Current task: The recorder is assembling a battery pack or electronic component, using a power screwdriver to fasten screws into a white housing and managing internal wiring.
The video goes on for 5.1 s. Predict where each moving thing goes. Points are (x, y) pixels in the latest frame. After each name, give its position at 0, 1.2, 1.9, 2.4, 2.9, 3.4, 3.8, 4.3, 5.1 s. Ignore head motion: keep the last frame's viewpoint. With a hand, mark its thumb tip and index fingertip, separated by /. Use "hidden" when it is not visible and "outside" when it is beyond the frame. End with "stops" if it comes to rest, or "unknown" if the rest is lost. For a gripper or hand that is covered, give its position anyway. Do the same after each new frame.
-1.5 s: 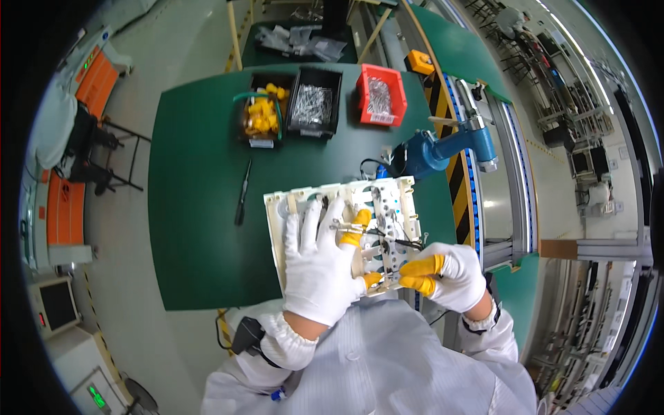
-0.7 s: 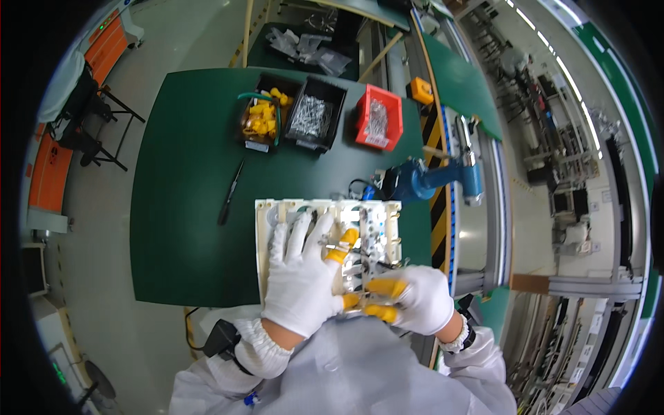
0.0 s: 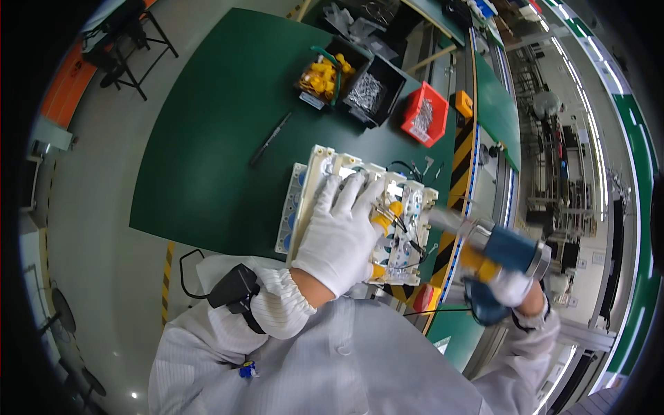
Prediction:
blue pneumatic rivet gun: (502, 261) (457, 315) (446, 295) (476, 169) (449, 140) (478, 176) (470, 226) stops
black wire harness with metal terminals: (400, 222) (400, 222) (398, 219) (400, 235) (400, 235) (400, 235) (402, 224) (439, 240) (415, 246)
left hand: (370, 254)/(370, 231) (372, 254)/(375, 225) (371, 249)/(370, 231) (355, 278)/(355, 263) (358, 282)/(359, 273) (357, 285)/(363, 269) (368, 249)/(354, 232) (406, 257)/(409, 238) (391, 242)/(384, 229)
right hand: (476, 261)/(468, 244) (436, 327)/(437, 319) (433, 310)/(428, 296) (475, 154)/(467, 149) (444, 125)/(441, 123) (474, 157)/(470, 149) (465, 219)/(467, 210) (411, 246)/(416, 241) (398, 262)/(412, 245)

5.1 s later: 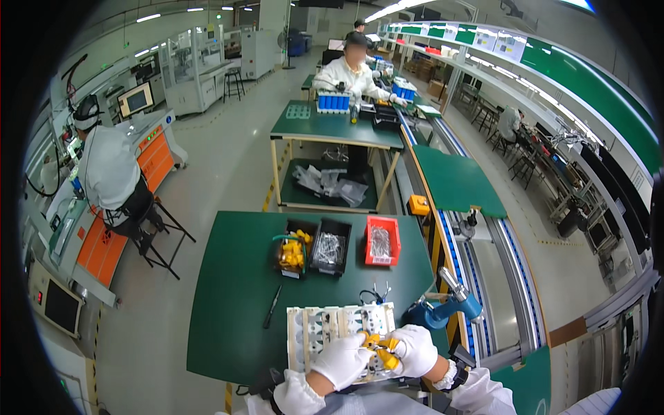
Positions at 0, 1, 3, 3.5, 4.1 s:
black wire harness with metal terminals: (386, 347) (386, 343) (346, 352) (347, 353) (359, 346)
left hand: (368, 350)/(364, 343) (357, 352)/(357, 347) (352, 380)/(349, 364) (354, 379)/(352, 362) (354, 382)/(346, 374)
right hand: (382, 362)/(384, 347) (386, 357)/(382, 348) (325, 250)/(325, 245) (321, 244)/(320, 242) (328, 240)/(332, 224)

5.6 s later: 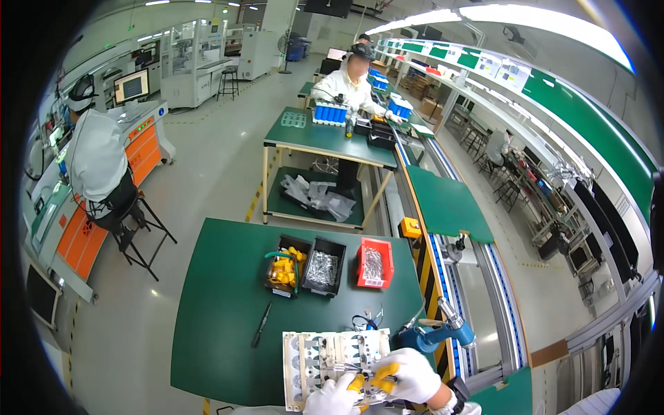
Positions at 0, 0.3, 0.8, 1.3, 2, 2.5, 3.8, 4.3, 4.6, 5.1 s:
blue pneumatic rivet gun: (441, 334) (444, 336) (427, 361) (404, 377) (398, 382) (408, 376) (397, 369) (434, 310) (409, 281) (410, 282)
left hand: (358, 406)/(351, 390) (366, 401)/(361, 379) (359, 402)/(353, 395) (359, 402)/(356, 394) (359, 395)/(357, 388) (362, 391)/(359, 372) (366, 388)/(354, 366) (363, 401)/(357, 390) stops
right hand: (379, 382)/(384, 374) (434, 340)/(440, 329) (408, 373)/(407, 365) (409, 389)/(421, 379) (407, 393)/(421, 384) (420, 387)/(407, 381) (409, 382)/(413, 371) (430, 295)/(427, 292) (400, 271)/(406, 264) (400, 275)/(402, 269)

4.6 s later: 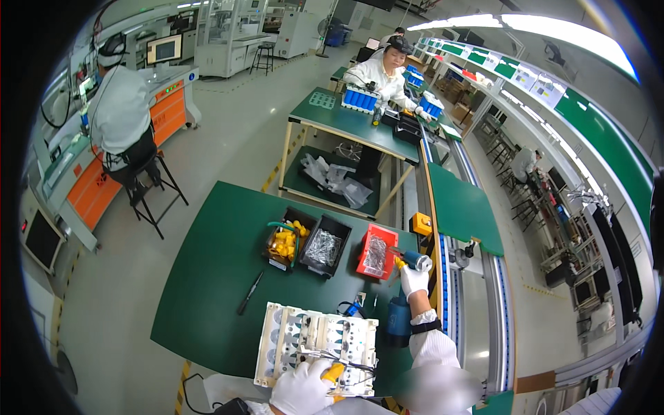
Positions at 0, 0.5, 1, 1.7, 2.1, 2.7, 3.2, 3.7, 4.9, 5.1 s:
blue pneumatic rivet gun: (409, 276) (409, 277) (437, 352) (421, 319) stops
black wire harness with metal terminals: (344, 362) (342, 366) (346, 355) (345, 359) (340, 387) (326, 373) (323, 372) (324, 368) (322, 369) (323, 363)
left hand: (340, 394)/(333, 375) (340, 393)/(334, 373) (328, 366)/(327, 364) (319, 355)/(324, 345) (315, 395)/(317, 380) (312, 373)/(314, 355) (301, 373)/(292, 365) (303, 365)/(297, 359) (315, 362)/(303, 359) (313, 351)/(309, 350)
right hand: (402, 265)/(410, 260) (401, 269)/(405, 264) (435, 344)/(439, 337) (400, 347)/(410, 339) (377, 362)/(384, 361) (324, 380)/(319, 375) (320, 377)/(321, 373) (324, 373)/(323, 366) (328, 365)/(332, 359) (323, 374)/(326, 366)

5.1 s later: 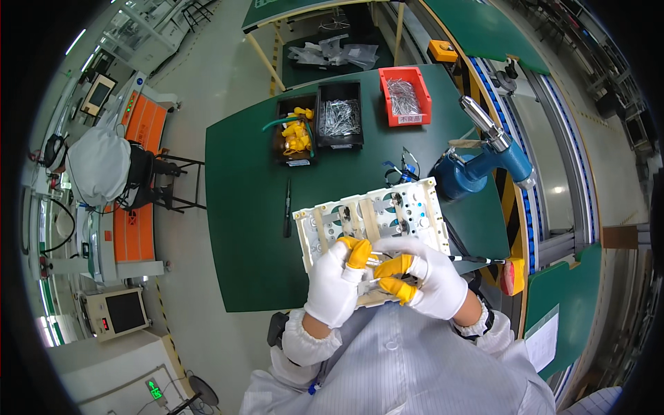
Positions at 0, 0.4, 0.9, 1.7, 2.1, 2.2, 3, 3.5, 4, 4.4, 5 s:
left hand: (365, 251)/(363, 249) (366, 272)/(357, 269) (367, 272)/(359, 269) (360, 282)/(358, 262) (352, 272)/(349, 259) (354, 267)/(351, 253) (364, 278)/(358, 269) (353, 279)/(355, 264) (364, 272)/(363, 263) (361, 277)/(355, 265) (364, 287)/(357, 273)
right hand: (385, 278)/(385, 266) (385, 280)/(383, 267) (394, 268)/(401, 243) (393, 273)/(380, 268) (388, 270)/(377, 262) (389, 263)/(380, 257) (395, 278)/(385, 267) (390, 268)/(379, 256) (393, 280)/(388, 261) (387, 280)/(376, 259) (384, 283)/(382, 270)

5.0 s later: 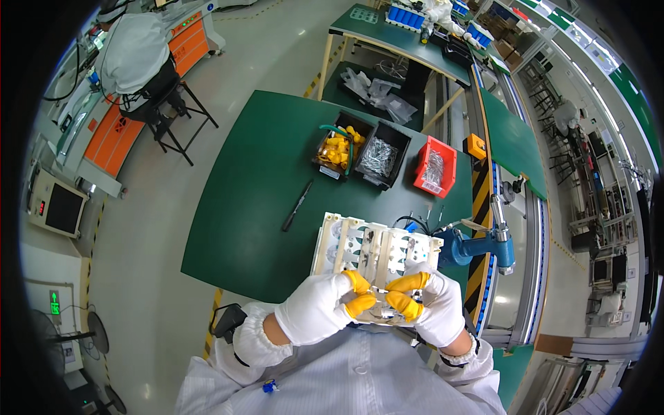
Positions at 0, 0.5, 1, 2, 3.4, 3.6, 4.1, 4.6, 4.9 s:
black wire harness with metal terminals: (382, 292) (379, 297) (381, 299) (367, 310) (363, 304) (363, 305) (358, 301) (399, 311) (403, 308)
left hand: (367, 303)/(364, 289) (368, 303)/(365, 292) (359, 299)/(356, 297) (350, 361)/(341, 310) (346, 345)/(331, 339) (343, 347)/(330, 343) (383, 164)/(383, 156) (369, 163)/(369, 157) (380, 181)/(381, 172)
right hand: (387, 305)/(391, 294) (381, 311)/(389, 297) (390, 310)/(389, 298) (367, 318)/(370, 309) (356, 309)/(360, 298) (355, 312)/(360, 302) (347, 305)/(349, 298) (346, 311)/(343, 303) (352, 309)/(348, 303)

